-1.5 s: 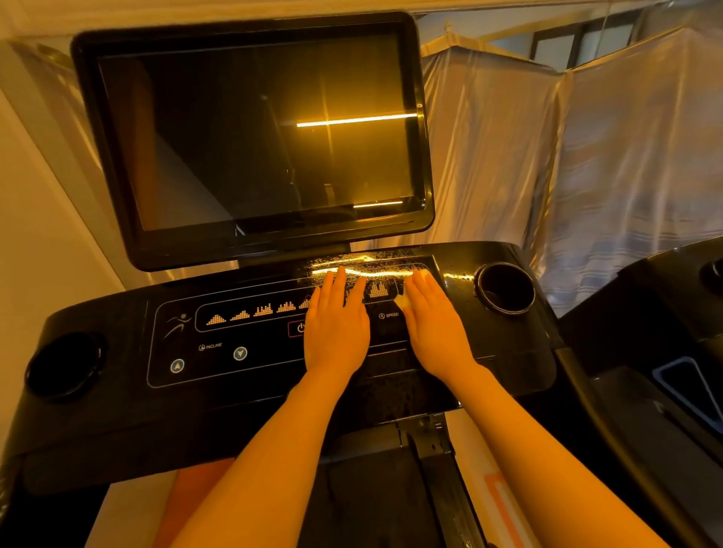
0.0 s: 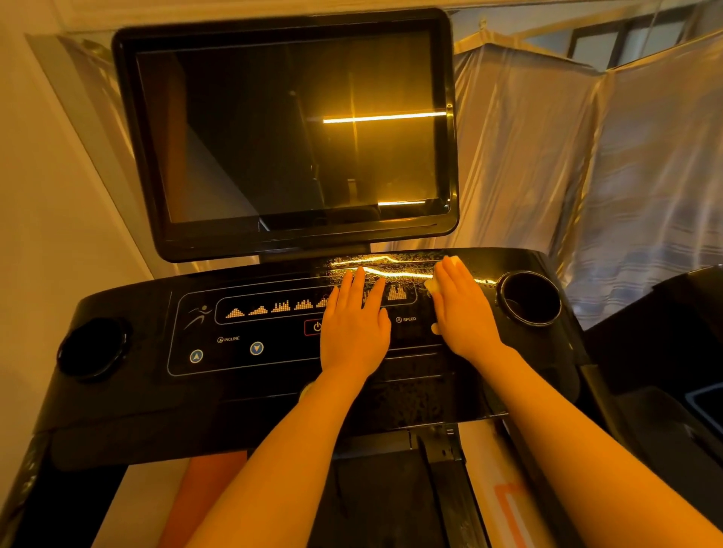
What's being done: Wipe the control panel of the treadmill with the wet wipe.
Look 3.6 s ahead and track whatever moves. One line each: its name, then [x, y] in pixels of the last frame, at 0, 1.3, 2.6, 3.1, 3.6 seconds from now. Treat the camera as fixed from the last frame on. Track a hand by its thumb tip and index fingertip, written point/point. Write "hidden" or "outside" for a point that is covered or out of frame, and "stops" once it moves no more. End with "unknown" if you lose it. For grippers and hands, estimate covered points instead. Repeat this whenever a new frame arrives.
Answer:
white wet wipe: [433, 288] [448, 280] hidden hidden [417, 379]
right hand: [433, 327]/[438, 288] [449, 279]/[450, 271] unknown

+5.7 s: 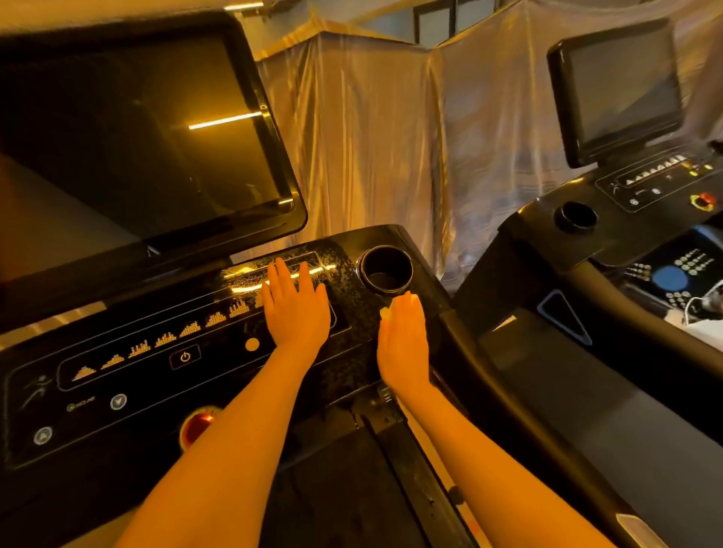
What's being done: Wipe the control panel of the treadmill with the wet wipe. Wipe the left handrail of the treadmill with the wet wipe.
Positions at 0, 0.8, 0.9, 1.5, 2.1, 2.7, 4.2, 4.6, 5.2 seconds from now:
white wet wipe: [386, 312] hidden hidden hidden [380, 233] [366, 231] [274, 281] [159, 364] outside
left hand: [319, 284]/[298, 260] [337, 274]/[308, 255] [338, 274]/[308, 257] [337, 273]/[309, 256] [338, 272]/[310, 256] [338, 271]/[311, 253] [219, 322]/[191, 294] [98, 416]/[59, 394] outside
right hand: [393, 322]/[401, 311] [399, 265]/[411, 279] [399, 256]/[408, 273] [397, 252]/[394, 261] [381, 244]/[378, 253] [362, 263]/[360, 238] [283, 307]/[261, 284] [164, 370]/[141, 349] outside

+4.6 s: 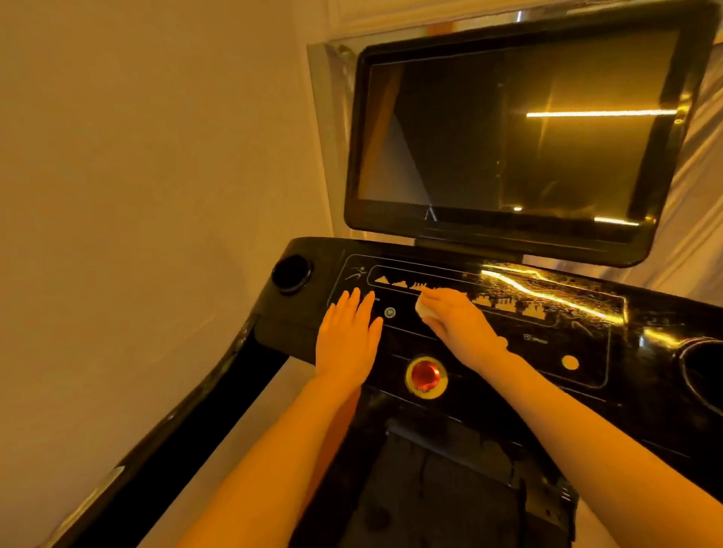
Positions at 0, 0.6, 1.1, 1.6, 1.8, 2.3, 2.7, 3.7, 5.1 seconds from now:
white wet wipe: [424, 306] [269, 321] [229, 333] [233, 341] [250, 319] [246, 320] [241, 321] [220, 348] [193, 380]
left hand: [378, 314]/[367, 286] [228, 340]/[218, 323] [193, 366]/[183, 353] [200, 375]/[187, 371] [206, 378]/[192, 377] [206, 380]/[194, 378] [204, 381]/[194, 377] [169, 421]/[161, 402] [137, 458]/[125, 439]
right hand: [425, 314]/[419, 288] [275, 326]/[270, 315] [236, 331]/[240, 332] [227, 349]/[226, 330] [229, 371]/[223, 331] [231, 378]/[221, 337] [223, 378]/[223, 343] [198, 413]/[196, 372] [151, 431]/[177, 413]

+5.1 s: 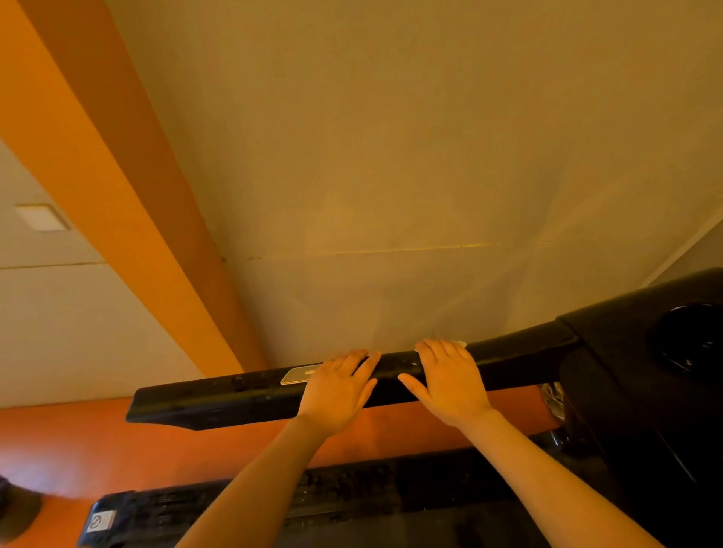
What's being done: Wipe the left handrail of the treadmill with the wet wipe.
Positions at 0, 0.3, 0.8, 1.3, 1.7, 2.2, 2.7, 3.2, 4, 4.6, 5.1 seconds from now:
white wet wipe: [458, 345] [455, 348] [440, 355] [414, 355] [406, 352] [402, 357] [386, 363] [345, 372] [358, 384] [342, 385] [330, 389]
left hand: [375, 373]/[376, 343] [375, 375]/[376, 344] [329, 383]/[331, 365] [317, 384]/[320, 360] [301, 382]/[306, 353] [301, 383]/[307, 355] [301, 386]/[304, 361] [301, 379]/[307, 352] [358, 382]/[365, 348] [329, 385]/[346, 350] [333, 385]/[334, 372]
right hand: [399, 366]/[420, 355] [394, 371]/[417, 356] [374, 383]/[404, 359] [350, 382]/[380, 360] [342, 371]/[373, 363] [334, 377]/[368, 357] [316, 391]/[355, 362] [338, 373]/[355, 344] [385, 367]/[397, 355] [380, 370]/[397, 355] [378, 369]/[397, 355]

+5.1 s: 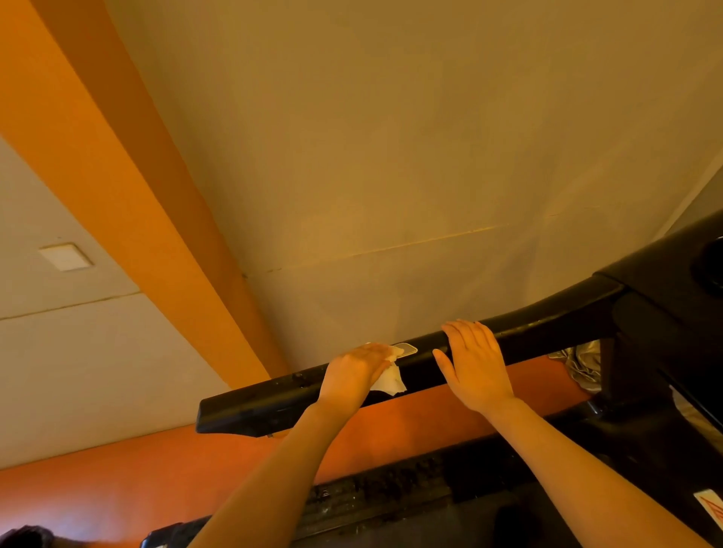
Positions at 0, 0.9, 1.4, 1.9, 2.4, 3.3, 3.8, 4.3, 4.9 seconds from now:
white wet wipe: [389, 373] [382, 354] [375, 363] [376, 366] [373, 360] [362, 370] [349, 379] [336, 379] [324, 387]
left hand: [392, 368]/[388, 357] [376, 352]/[378, 342] [383, 378]/[374, 339] [374, 376]/[371, 338] [360, 368]/[368, 334] [360, 373]/[354, 343] [345, 387]/[337, 365] [334, 389]/[327, 369] [322, 402]/[313, 383]
right hand: [434, 345]/[445, 332] [432, 345]/[445, 333] [433, 345]/[447, 333] [404, 350]/[407, 340] [391, 355]/[396, 349] [393, 361]/[395, 348] [364, 363]/[372, 359] [362, 370]/[371, 359] [362, 377]/[372, 360]

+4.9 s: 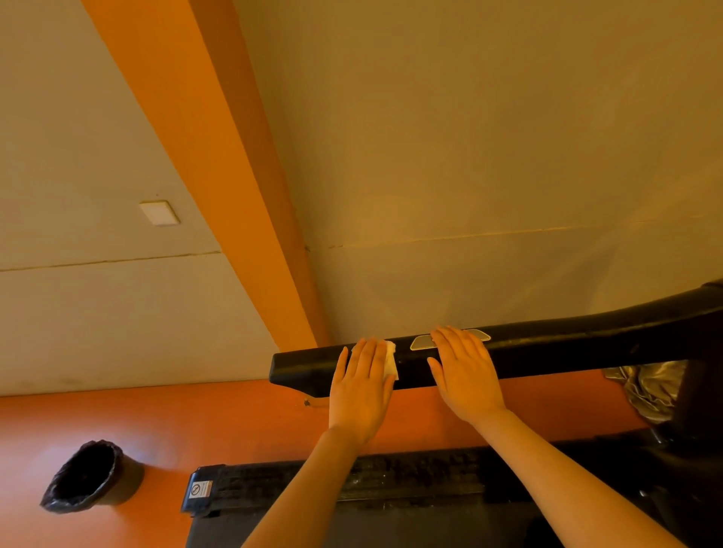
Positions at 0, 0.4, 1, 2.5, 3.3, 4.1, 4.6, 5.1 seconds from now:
white wet wipe: [391, 359] [390, 352] [390, 348] [365, 347] [353, 354] [331, 368] [321, 370] [312, 372]
left hand: [389, 373]/[379, 355] [391, 362]/[380, 339] [388, 354]/[384, 336] [365, 349]/[360, 332] [348, 357]/[346, 337] [327, 375]/[319, 354] [316, 374]/[308, 355] [310, 376]/[298, 357]
right hand: [431, 355]/[439, 341] [427, 361]/[438, 343] [423, 365]/[429, 347] stops

